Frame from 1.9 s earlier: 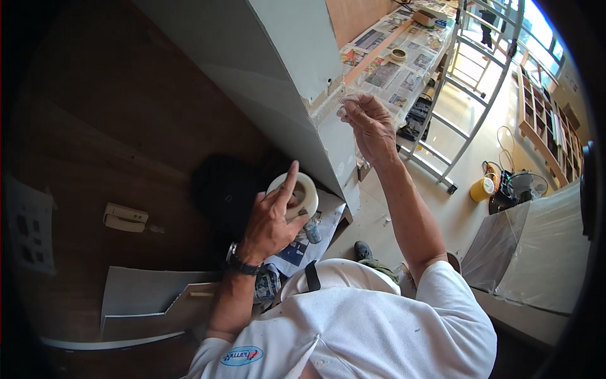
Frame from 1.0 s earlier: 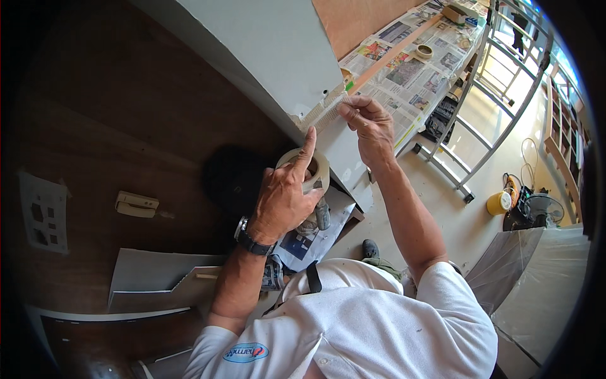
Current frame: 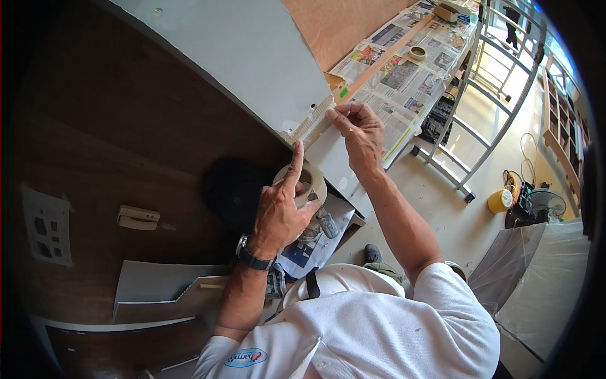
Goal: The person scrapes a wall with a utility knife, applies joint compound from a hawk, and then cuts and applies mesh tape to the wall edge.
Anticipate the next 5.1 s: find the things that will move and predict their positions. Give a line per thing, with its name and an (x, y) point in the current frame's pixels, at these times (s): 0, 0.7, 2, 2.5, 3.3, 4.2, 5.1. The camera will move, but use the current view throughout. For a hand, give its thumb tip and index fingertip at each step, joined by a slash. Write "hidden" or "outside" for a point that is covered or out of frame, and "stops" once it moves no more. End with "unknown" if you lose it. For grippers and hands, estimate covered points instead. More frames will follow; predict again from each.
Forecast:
roll of white mesh tape: (302, 187) (297, 187) (253, 230) (261, 255) (266, 291) (259, 304) (252, 321)
utility knife: (326, 222) (321, 223) (289, 247) (276, 278) (335, 341) (294, 375) outside
cut strip of mesh tape: (315, 128) (304, 134) (306, 129) hidden hidden hidden hidden
left hand: (317, 202)/(295, 140) (314, 200)/(298, 137) (263, 244)/(236, 211) (260, 269)/(255, 239) (269, 289)/(269, 285) (263, 304)/(264, 300) (255, 319)/(255, 317)
right hand: (331, 113)/(336, 110) (308, 155)/(308, 120) (302, 147)/(329, 98) (284, 291)/(290, 274) (323, 349)/(333, 347) (283, 373)/(288, 375) outside

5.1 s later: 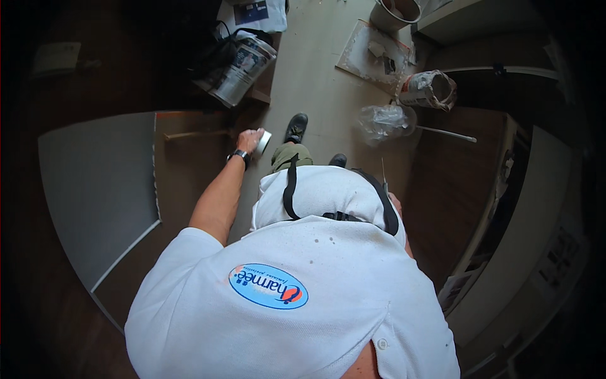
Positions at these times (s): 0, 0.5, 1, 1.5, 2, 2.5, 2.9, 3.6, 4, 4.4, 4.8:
roll of white mesh tape: (261, 142) (271, 193) (269, 154) (269, 165) (274, 161) (267, 180) (265, 181) (261, 184) (264, 186) (263, 186) (266, 181)
utility knife: (385, 185) (404, 221) (394, 186) (396, 181) (397, 175) (393, 177) (389, 178) (387, 173) hidden hidden hidden
left hand: (263, 131)/(260, 137) (269, 186)/(265, 189) (269, 143)/(263, 149) (270, 152)/(265, 159) (275, 149)/(271, 155) (267, 168)/(263, 173) (264, 170)/(261, 174) stops
right hand: (380, 198)/(383, 195) (398, 225)/(399, 223) (390, 196)/(390, 194) (393, 202)/(394, 202) (393, 194)/(395, 194) (385, 192)/(387, 192) stops

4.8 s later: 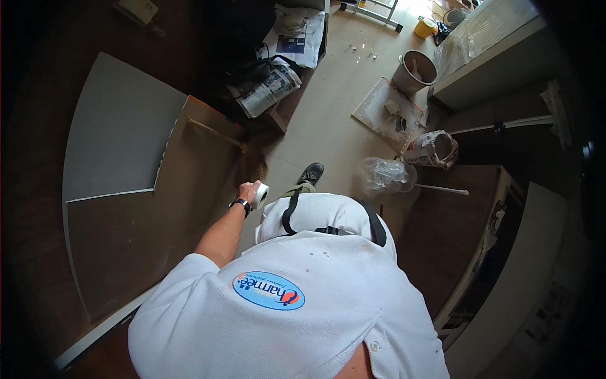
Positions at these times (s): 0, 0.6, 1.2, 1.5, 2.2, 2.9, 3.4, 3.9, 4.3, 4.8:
roll of white mesh tape: (260, 193) (262, 202) (253, 198) (275, 178) (341, 124) (452, 218) (383, 172) (308, 167) (272, 148) (274, 203)
utility knife: hidden hidden (382, 220) (383, 222) (370, 275) (438, 313) (437, 316) hidden hidden hidden
left hand: (258, 182)/(257, 189) (266, 190)/(260, 196) (260, 202)/(255, 196) (254, 177)/(248, 176) (354, 122)/(345, 121) (453, 220)/(448, 215) (391, 182)/(375, 173) (319, 166)/(301, 168) (283, 150)/(266, 149) (280, 193)/(277, 202)

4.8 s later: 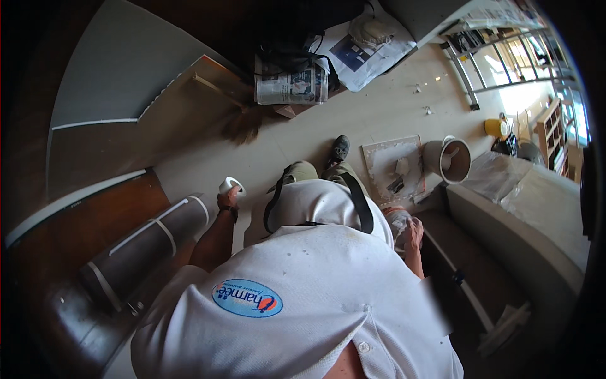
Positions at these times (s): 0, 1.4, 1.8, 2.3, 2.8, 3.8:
roll of white mesh tape: (231, 189) (236, 63) (235, 62) (227, 43) (246, 34) (253, 28)
left hand: (240, 185)/(235, 187) (228, 64)/(228, 60) (226, 58)/(227, 52) (222, 38)/(221, 30) (235, 35)/(239, 32) (242, 30)/(245, 27)
right hand: (409, 222)/(414, 220) (406, 110)/(407, 113) (407, 49)/(412, 52) (410, 40)/(419, 41) (415, 35)/(416, 31) (427, 42)/(428, 36)

